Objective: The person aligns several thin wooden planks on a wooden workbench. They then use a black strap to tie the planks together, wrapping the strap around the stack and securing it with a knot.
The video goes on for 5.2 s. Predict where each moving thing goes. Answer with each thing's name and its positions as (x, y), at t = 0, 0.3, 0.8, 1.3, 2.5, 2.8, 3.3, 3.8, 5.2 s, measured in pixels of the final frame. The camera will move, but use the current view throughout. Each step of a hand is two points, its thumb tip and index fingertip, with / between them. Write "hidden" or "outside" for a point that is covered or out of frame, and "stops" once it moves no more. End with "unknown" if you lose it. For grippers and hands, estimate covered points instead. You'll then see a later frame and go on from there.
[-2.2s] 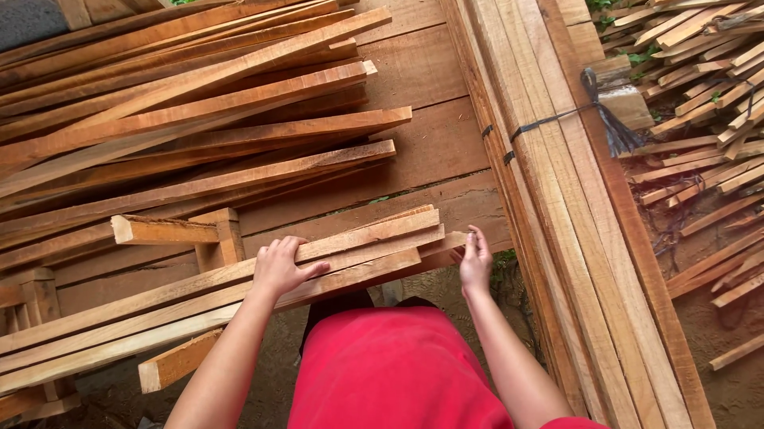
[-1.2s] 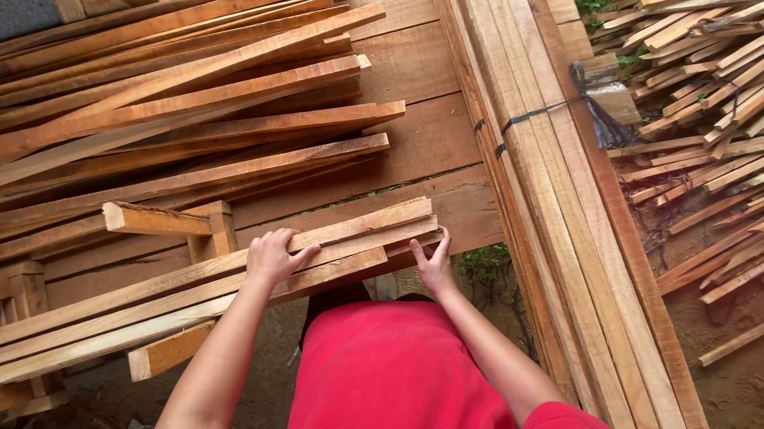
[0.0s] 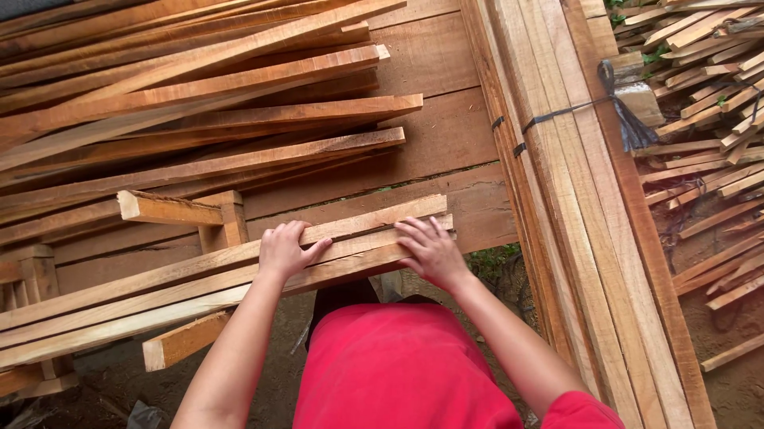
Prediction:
bunch of pale thin wooden planks: (117, 310) (117, 309) (113, 309) (113, 301) (117, 299) (118, 301) (117, 299) (116, 297) (105, 298)
left hand: (325, 241)/(308, 229) (325, 241)/(308, 228) (325, 239)/(309, 227) (324, 240)/(307, 227) (325, 243)/(311, 229) (324, 244)/(312, 230) (323, 244)/(311, 231) (321, 243)/(310, 230) (299, 228)/(292, 218)
right hand: (397, 260)/(397, 239) (435, 250)/(436, 230) (441, 246)/(439, 228) (467, 173)/(447, 178) (466, 176)/(446, 193) (448, 169)/(422, 194) (467, 174)/(439, 191) (465, 169)/(437, 181) (317, 241)/(317, 220)

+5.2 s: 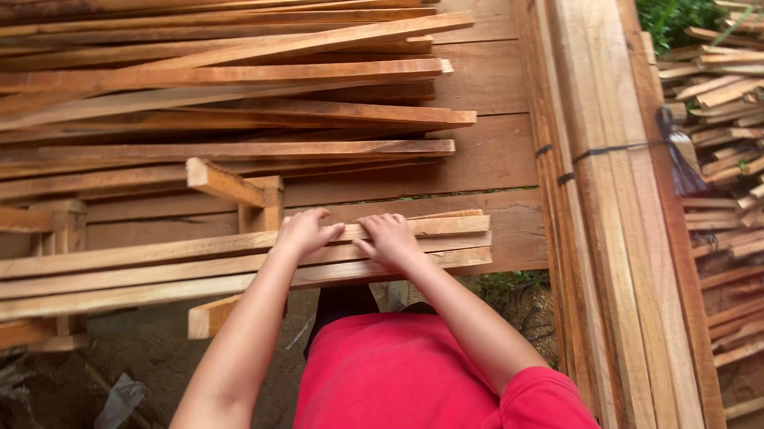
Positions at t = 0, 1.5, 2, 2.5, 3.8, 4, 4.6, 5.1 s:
bunch of pale thin wooden planks: (146, 272) (123, 296) (128, 294) (130, 298) (109, 279) (91, 259) (68, 254) (112, 257)
left hand: (337, 227)/(327, 216) (182, 323)/(175, 260) (140, 321)/(112, 266) (135, 331)/(128, 276) (75, 305)/(76, 305) (37, 261)/(74, 277) (86, 282)/(70, 250) (126, 285)/(113, 228)
right hand: (358, 242)/(358, 221) (240, 261)/(258, 246) (123, 259)/(165, 256) (137, 268)/(170, 274) (188, 262)/(199, 271) (167, 234)/(193, 260) (93, 273)/(95, 238) (141, 283)/(133, 223)

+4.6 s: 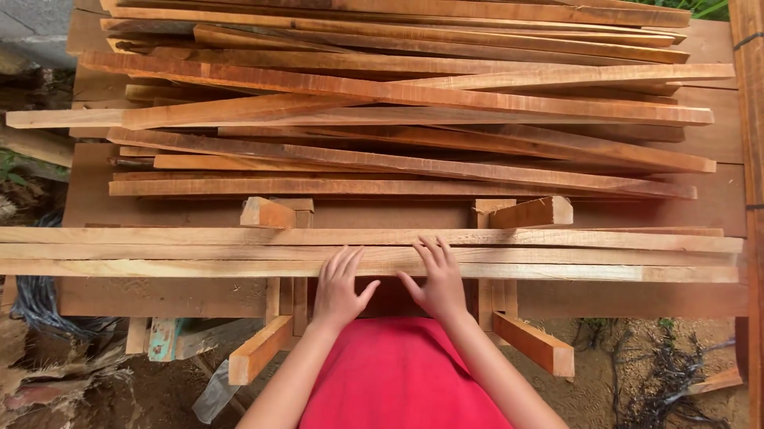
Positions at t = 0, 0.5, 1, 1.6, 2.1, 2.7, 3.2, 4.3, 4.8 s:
bunch of pale thin wooden planks: (368, 254) (369, 255) (366, 260) (368, 257) (367, 255) (365, 253) (356, 250) (315, 257) (317, 250)
left hand: (377, 282)/(364, 249) (364, 282)/(374, 228) (367, 286)/(374, 230) (379, 282)/(376, 232) (378, 281)/(372, 229) (322, 241)/(328, 260) (338, 247)/(332, 267) (232, 257)/(237, 268) (242, 255)/(245, 266)
right hand: (398, 275)/(411, 243) (402, 284)/(405, 226) (404, 289)/(405, 229) (409, 281)/(429, 227) (413, 284)/(429, 224) (362, 258)/(381, 232) (351, 253)/(365, 228) (240, 283)/(233, 228) (238, 273)/(226, 222)

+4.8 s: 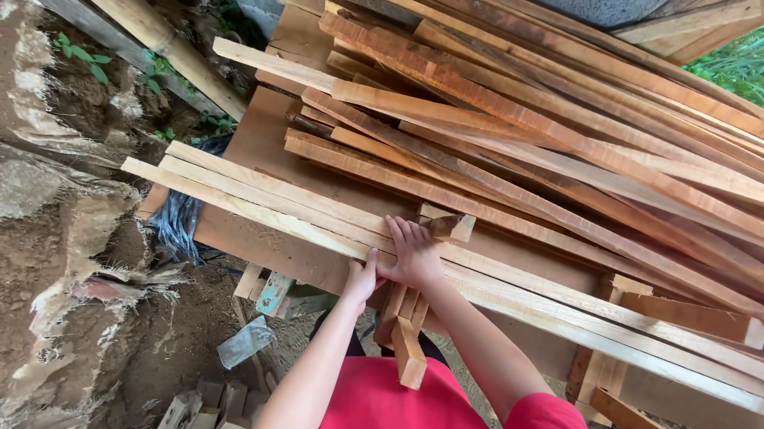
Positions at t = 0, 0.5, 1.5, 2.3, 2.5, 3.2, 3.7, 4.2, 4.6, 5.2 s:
bunch of pale thin wooden planks: (475, 280) (477, 280) (447, 286) (482, 285) (484, 288) (485, 281) stops
black plastic strap: hidden hidden (225, 226) (318, 207) (336, 240) (343, 242) (330, 222) (355, 213) (339, 193) (310, 184)
left hand: (375, 249)/(361, 256) (373, 256)/(367, 263) (208, 237)/(221, 226) (308, 222)/(288, 242) (331, 225)/(295, 244) (331, 223)/(295, 245) (287, 248)/(305, 250) (308, 267)/(339, 247) (323, 250)/(350, 235) (305, 249)/(342, 239)
right hand: (375, 267)/(388, 216) (381, 272)/(390, 217) (224, 227)/(240, 233) (369, 226)/(377, 218) (369, 247)/(373, 247) (355, 257)/(369, 240) (370, 213)/(366, 204) (388, 215)/(389, 215) (389, 212)/(391, 217) (385, 217)/(388, 216)

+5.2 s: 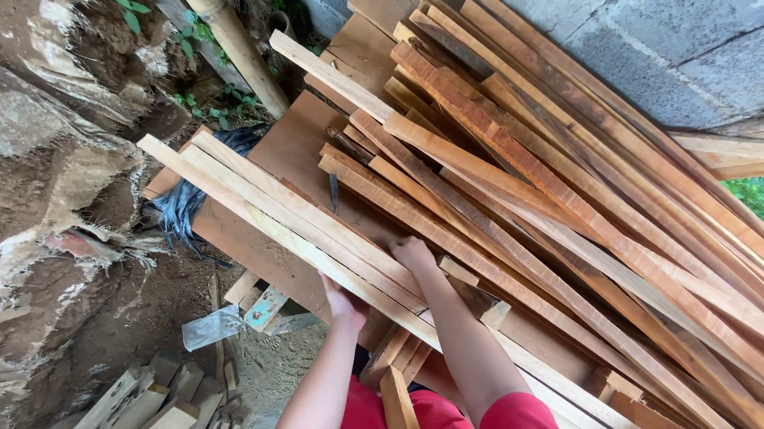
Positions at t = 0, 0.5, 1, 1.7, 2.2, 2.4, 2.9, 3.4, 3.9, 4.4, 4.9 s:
bunch of pale thin wooden planks: (480, 352) (480, 352) (488, 376) (483, 372) stops
black plastic strap: (337, 203) (364, 313) (391, 314) (374, 285) (398, 257) (397, 267) (387, 285) (395, 283) (393, 281) (396, 276) (389, 289)
left hand: (315, 273)/(353, 269) (357, 319)/(367, 323) (397, 320)/(400, 304) (379, 283)/(388, 298) (367, 327)/(370, 346) (412, 285)/(407, 294) (424, 238)/(413, 223) (383, 263)/(366, 265) (397, 264)/(390, 283) (404, 276)/(402, 275) (401, 280)/(400, 277)
right hand: (399, 255)/(401, 254) (399, 256)/(413, 264) (398, 310)/(402, 309) (396, 282)/(390, 276) (400, 268)/(398, 267) (399, 275)/(398, 273) (397, 275)/(396, 278) (406, 272)/(401, 284) (403, 265)/(396, 276) (407, 265)/(414, 263) (404, 282)/(403, 279)

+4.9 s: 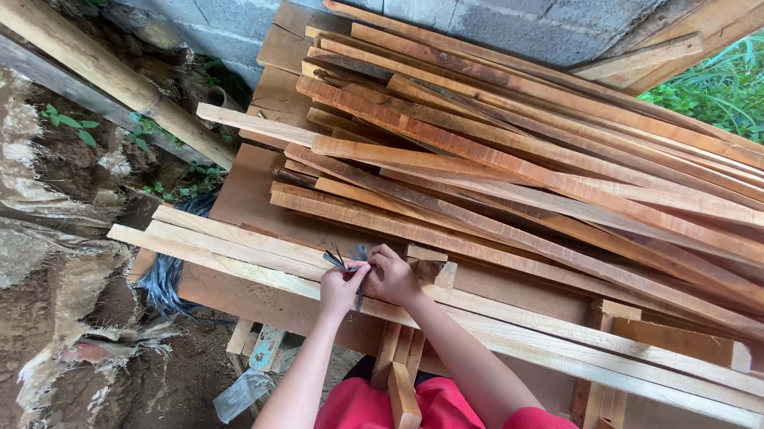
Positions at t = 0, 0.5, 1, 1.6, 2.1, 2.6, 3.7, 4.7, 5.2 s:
black plastic strap: (361, 281) (362, 284) (361, 283) (364, 278) (365, 275) (365, 269) (368, 277) (372, 258) (368, 269)
left hand: (368, 269)/(367, 268) (370, 271)/(368, 268) (366, 266)/(363, 264) (361, 262)/(371, 265) (364, 282)/(370, 296) (363, 276)/(364, 295) (366, 281)/(373, 298) (369, 262)/(372, 284) (373, 273)/(349, 246)
right hand: (371, 270)/(369, 267) (377, 277)/(370, 281) (365, 279)/(360, 270) (374, 256)/(371, 266) (372, 255)/(370, 265) (366, 250)/(369, 256) (366, 237)/(366, 247) (382, 248)/(383, 257) (377, 246)/(378, 257)

